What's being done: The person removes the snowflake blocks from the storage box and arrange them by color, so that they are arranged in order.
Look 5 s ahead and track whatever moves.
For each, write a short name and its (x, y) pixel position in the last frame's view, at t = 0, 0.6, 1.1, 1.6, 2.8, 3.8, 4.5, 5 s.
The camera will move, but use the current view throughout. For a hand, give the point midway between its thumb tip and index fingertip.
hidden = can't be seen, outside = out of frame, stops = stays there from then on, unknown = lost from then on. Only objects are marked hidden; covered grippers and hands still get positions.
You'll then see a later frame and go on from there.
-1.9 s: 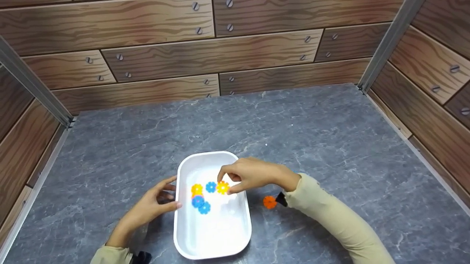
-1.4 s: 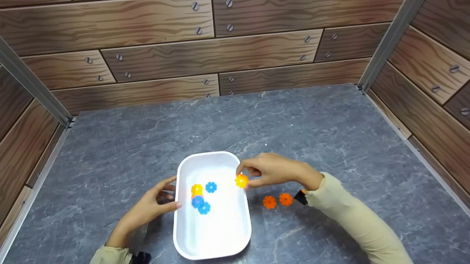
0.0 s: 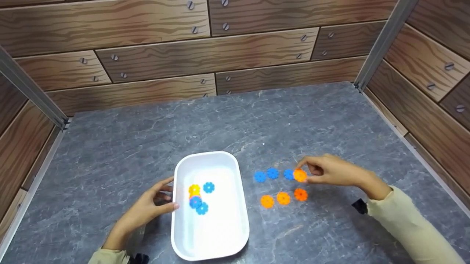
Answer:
orange snowflake block: (300, 175) (314, 183) (319, 190) stops
right hand: (304, 179) (317, 186) (322, 193) (322, 194) (314, 181) (271, 179) (240, 189) (217, 196)

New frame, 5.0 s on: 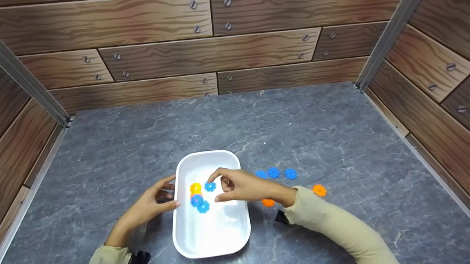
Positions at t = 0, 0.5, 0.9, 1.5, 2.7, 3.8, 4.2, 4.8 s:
blue snowflake block: (197, 200) (197, 200) (197, 200) (197, 200) (197, 201) (209, 179) (222, 169) (248, 166)
right hand: (219, 194) (207, 195) (205, 198) (205, 202) (205, 203) (216, 182) (228, 174) (252, 170)

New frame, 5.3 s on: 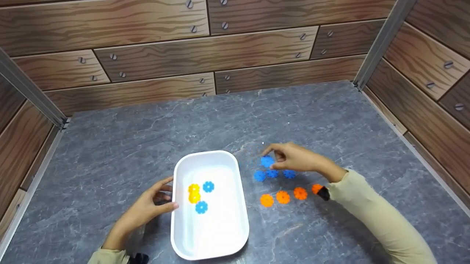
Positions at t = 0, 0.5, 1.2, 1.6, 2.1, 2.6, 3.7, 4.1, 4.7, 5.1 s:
blue snowflake block: (267, 161) (288, 161) (304, 168) (308, 169) stops
right hand: (271, 165) (291, 165) (307, 170) (311, 172) (312, 172) (312, 172) (306, 158) (297, 154) (275, 155) (253, 161)

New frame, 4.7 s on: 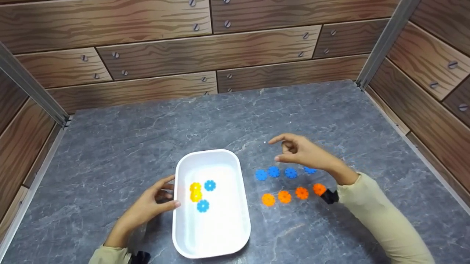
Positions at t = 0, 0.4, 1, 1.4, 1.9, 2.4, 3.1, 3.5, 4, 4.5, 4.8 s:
blue snowflake block: (203, 206) (203, 206) (203, 206) (203, 206) (203, 206) (203, 206) (203, 206) (203, 206) (203, 205) (205, 200) (207, 194)
right hand: (277, 155) (255, 161) (229, 174) (216, 186) (209, 196) (211, 203) (211, 207) (211, 208) (212, 207) (213, 203) (215, 197)

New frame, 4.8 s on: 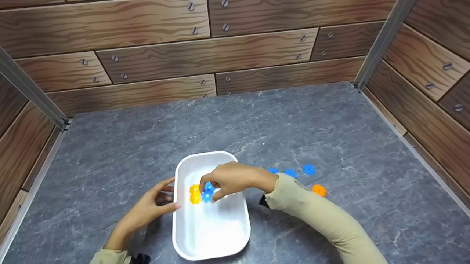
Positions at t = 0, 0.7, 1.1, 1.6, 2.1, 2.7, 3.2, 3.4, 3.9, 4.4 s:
blue snowflake block: (206, 196) (233, 178) (253, 173) (280, 170) (306, 165) (322, 167) stops
right hand: (215, 199) (239, 183) (258, 178) (284, 174) (308, 169) (324, 170) stops

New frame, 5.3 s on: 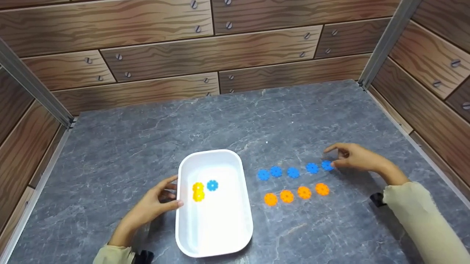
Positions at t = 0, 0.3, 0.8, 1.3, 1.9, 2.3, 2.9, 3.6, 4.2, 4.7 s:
right hand: (331, 162) (330, 155) (324, 143) (308, 138) (269, 145) (243, 156) (223, 166) (215, 178) (217, 187) (220, 189)

